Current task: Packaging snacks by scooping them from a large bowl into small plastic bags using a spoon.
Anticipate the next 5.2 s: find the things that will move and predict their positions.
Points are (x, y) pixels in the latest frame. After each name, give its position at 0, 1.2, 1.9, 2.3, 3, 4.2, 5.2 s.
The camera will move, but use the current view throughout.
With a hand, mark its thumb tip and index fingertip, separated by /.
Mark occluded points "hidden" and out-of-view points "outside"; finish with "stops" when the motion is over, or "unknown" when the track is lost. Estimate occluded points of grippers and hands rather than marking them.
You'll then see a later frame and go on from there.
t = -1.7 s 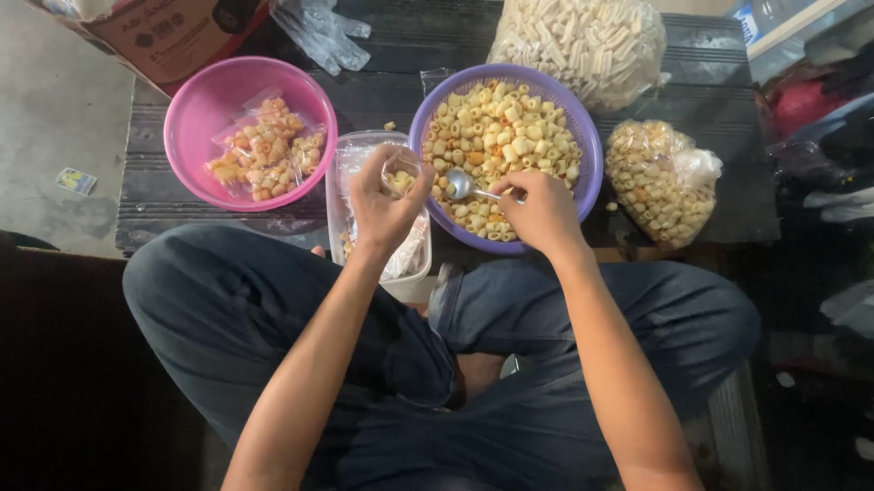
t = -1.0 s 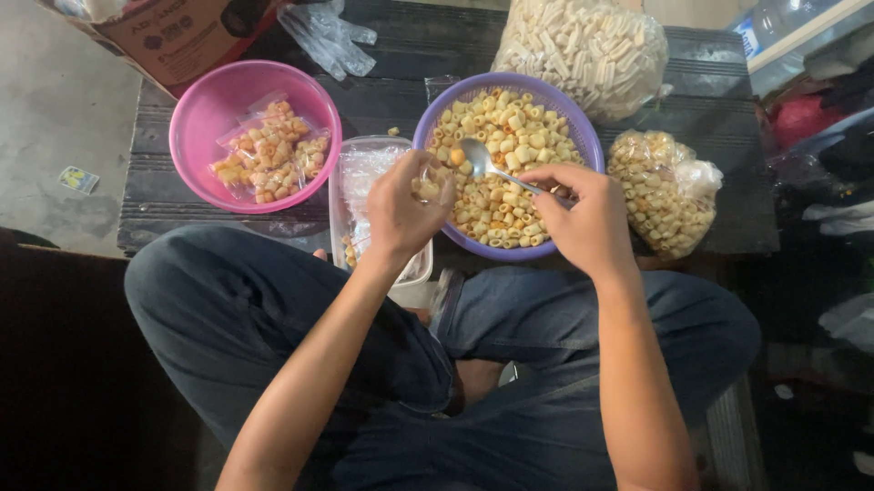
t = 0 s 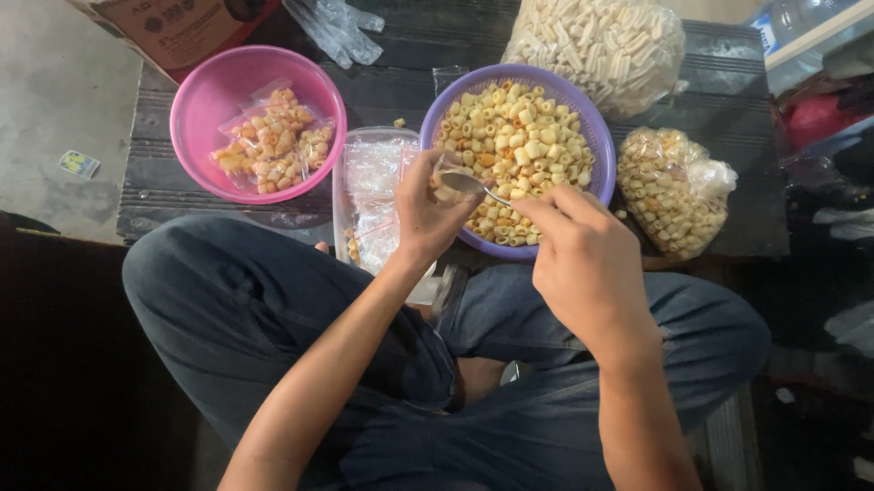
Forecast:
metal spoon: (485, 191) (534, 152) (513, 207) hidden hidden hidden hidden
small clear zip bag: (451, 184) (444, 172) (456, 182) (463, 186) (466, 191) (464, 193) (465, 173)
left hand: (492, 183)/(459, 160) (489, 177)/(454, 151) (502, 183)/(475, 161) (497, 194)/(485, 166) (492, 210)/(478, 161) (501, 204)/(480, 171) (489, 227)/(438, 146)
right hand: (552, 221)/(511, 211) (582, 183)/(555, 171) (526, 220)/(506, 212) (487, 209)/(469, 189) (485, 198)/(482, 203) (472, 207)/(471, 147) (494, 179)/(487, 142)

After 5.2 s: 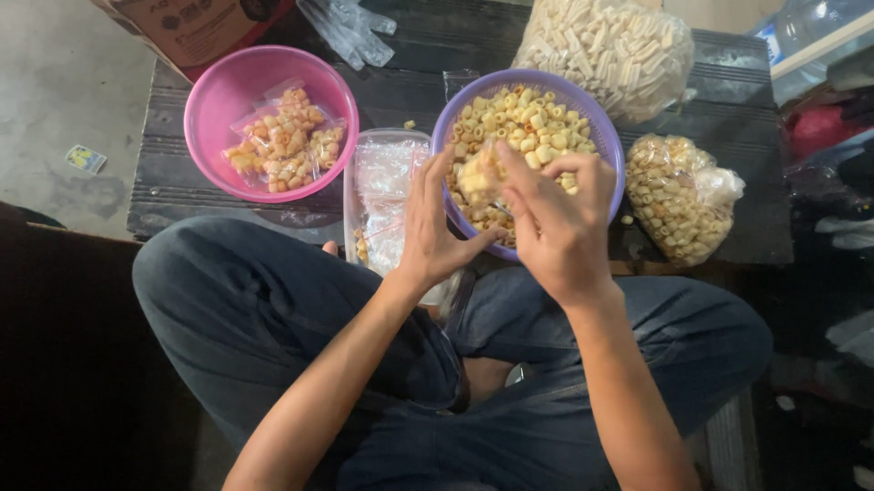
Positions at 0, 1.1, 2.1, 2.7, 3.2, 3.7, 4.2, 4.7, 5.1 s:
metal spoon: hidden hidden (501, 203) (495, 197) (499, 180) (512, 203) hidden hidden hidden
small clear zip bag: (482, 176) (463, 204) (419, 183) (427, 188) (448, 183) (471, 176) (486, 207) (497, 200) (501, 208)
left hand: (501, 229)/(454, 148) (503, 206)/(481, 190) (455, 176)/(441, 157) (455, 184)/(448, 168) (463, 176)/(448, 165) (482, 192)/(471, 129) (503, 213)/(488, 197) (495, 192)/(495, 192) (492, 187)/(488, 195)
right hand: (510, 182)/(506, 145) (480, 211)/(489, 159) (527, 219)/(519, 221) (514, 209)/(503, 202) (538, 202)/(512, 189) (530, 200)/(522, 191) (509, 186)/(506, 194) (509, 200)/(532, 164) (518, 197)/(526, 181)

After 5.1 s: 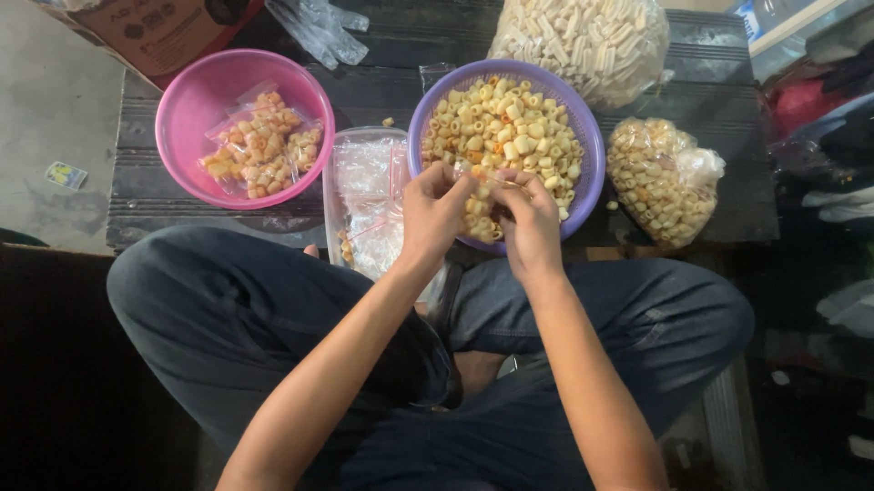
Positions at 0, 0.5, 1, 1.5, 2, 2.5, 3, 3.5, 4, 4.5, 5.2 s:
small clear zip bag: (478, 202) (477, 205) (482, 212) (472, 205) (461, 207) (442, 208) (447, 214) (449, 215) (450, 221) (449, 224) (439, 226)
left hand: (468, 180)/(464, 189) (486, 186)/(476, 173) (483, 182)/(475, 164) (471, 177)/(473, 176) (481, 205)/(472, 191) (447, 197)/(445, 194) (442, 190)/(443, 193) (449, 196)/(450, 204) (442, 198)/(451, 195) (445, 203)/(451, 203) (431, 206)/(443, 207)
right hand: (494, 189)/(501, 173) (490, 194)/(487, 186) (500, 193)/(512, 180) (479, 185)/(485, 179) (478, 192)/(474, 190) (465, 199)/(466, 202) (466, 202)/(465, 211) (468, 209)/(463, 216) (467, 215)/(463, 218) (464, 221)/(461, 224) (447, 215)/(458, 231)

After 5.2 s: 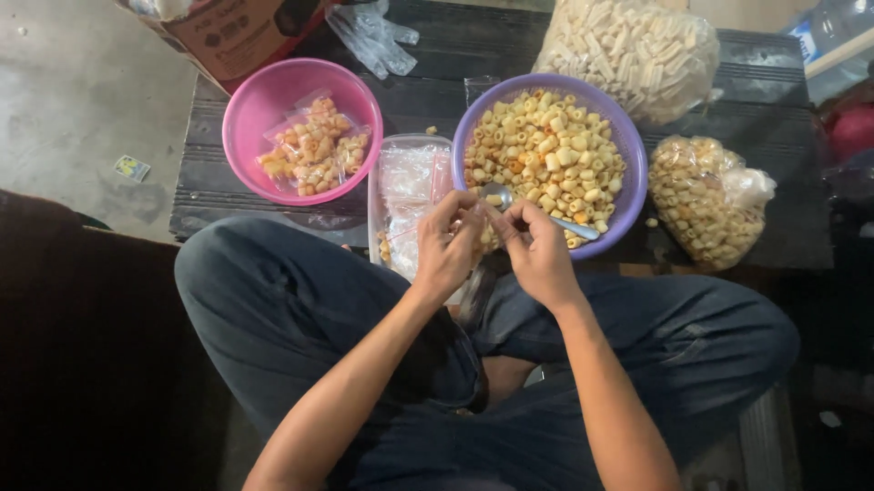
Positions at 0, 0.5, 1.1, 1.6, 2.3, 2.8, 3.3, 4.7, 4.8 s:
metal spoon: (535, 213) (522, 202) (522, 198) (525, 198) (529, 198) (571, 217) stops
small clear zip bag: (482, 229) (345, 108) (331, 118) (331, 118) (316, 110) (302, 122) (302, 125) (312, 129) (312, 129)
small clear zip bag: hidden hidden hidden hidden hidden hidden (433, 225) (479, 217) (479, 219)
pile of filled snack packets: (314, 147) (314, 147) (329, 152) (333, 155) (332, 151) (320, 157) (319, 158) (330, 162) (330, 162)
left hand: (477, 209)/(488, 210) (320, 79)/(326, 76) (312, 133)/(297, 127) (311, 139)/(287, 102) (321, 157)/(320, 94) (341, 128)/(299, 97) (356, 137)/(323, 114) (477, 226)/(480, 177) (475, 228)/(481, 185)
right hand: (492, 219)/(500, 235) (541, 193)/(542, 220) (539, 202)/(537, 211) (536, 206)/(536, 213) (538, 204)/(537, 221) (444, 252)/(437, 254) (414, 240)/(404, 224) (480, 224)/(489, 219) (477, 232)/(484, 227)

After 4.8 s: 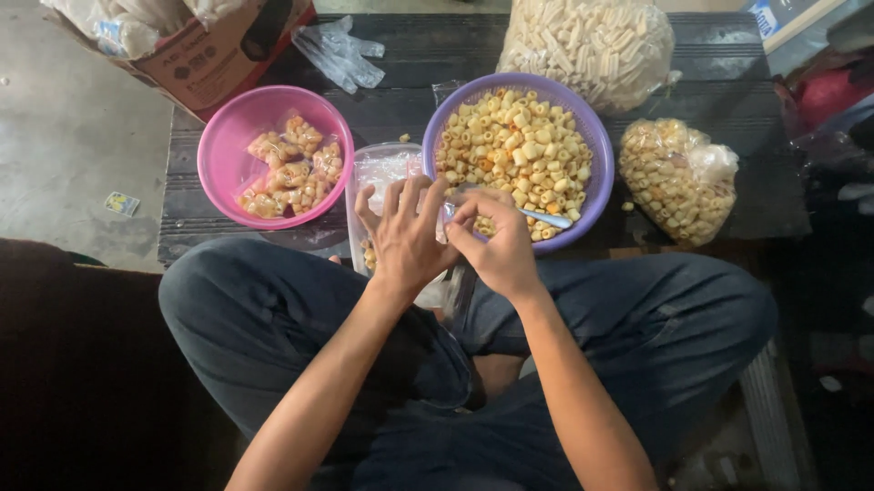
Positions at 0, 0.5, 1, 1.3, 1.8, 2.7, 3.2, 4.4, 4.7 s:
metal spoon: (526, 211) (526, 211) (526, 211) (526, 211) (526, 211) (526, 211) (526, 211) (491, 198) (488, 196)
small clear zip bag: (447, 218) (447, 223) (442, 226) (448, 233) (447, 244) (446, 255) (449, 240) (415, 198) (415, 203)
left hand: (446, 227)/(445, 186) (457, 234)/(452, 191) (474, 227)/(471, 200) (454, 202)/(481, 199) (454, 205)/(475, 224) (467, 220)/(479, 241) (479, 247)/(475, 249) (445, 207)/(431, 193) (443, 210)/(428, 194)
right hand: (445, 230)/(452, 226) (456, 230)/(461, 238) (455, 218)/(458, 216) (478, 204)/(478, 199) (465, 226)/(465, 218) (461, 248)/(466, 243) (467, 252)/(466, 254) (509, 211)/(515, 205) (518, 208)/(511, 203)

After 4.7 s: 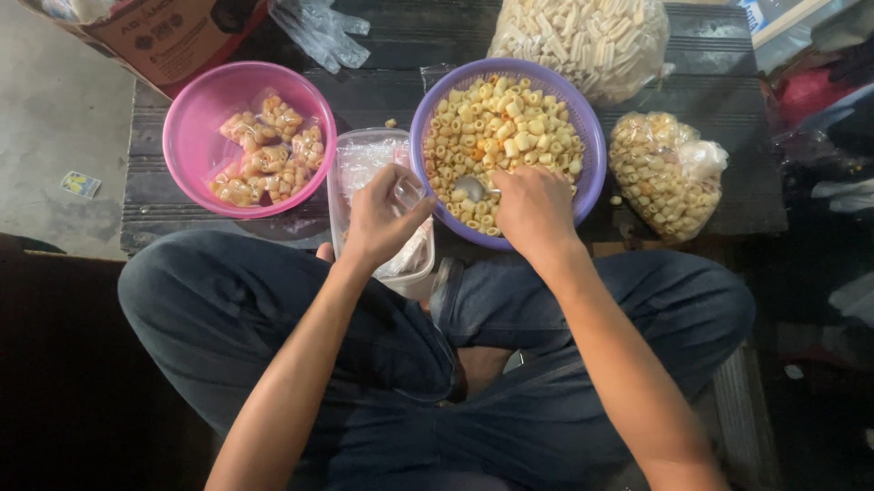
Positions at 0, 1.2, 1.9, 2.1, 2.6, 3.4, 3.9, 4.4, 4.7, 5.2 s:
metal spoon: (481, 190) (481, 187) (504, 198) (499, 193) (492, 172) (473, 207) (537, 162) (486, 186) (489, 186) (486, 195)
small clear zip bag: (404, 195) (394, 195) (429, 201) (465, 194) (465, 170) (460, 211) (398, 171) (378, 165) (380, 169) (394, 176)
left hand: (433, 202)/(418, 185) (415, 196)/(400, 186) (432, 204)/(429, 186) (465, 199)/(463, 182) (482, 180)/(473, 159) (483, 216)/(473, 199) (447, 171)/(422, 160) (417, 155)/(398, 151) (417, 160)/(401, 154) (422, 175)/(409, 167)
right hand: (510, 201)/(502, 196) (493, 201)/(487, 195) (527, 202)/(521, 199) (516, 193)/(512, 197) (531, 187)/(517, 190) (502, 225)/(494, 226) (575, 183)/(572, 186) (507, 211)/(504, 203) (512, 198)/(502, 200) (504, 201)/(494, 198)

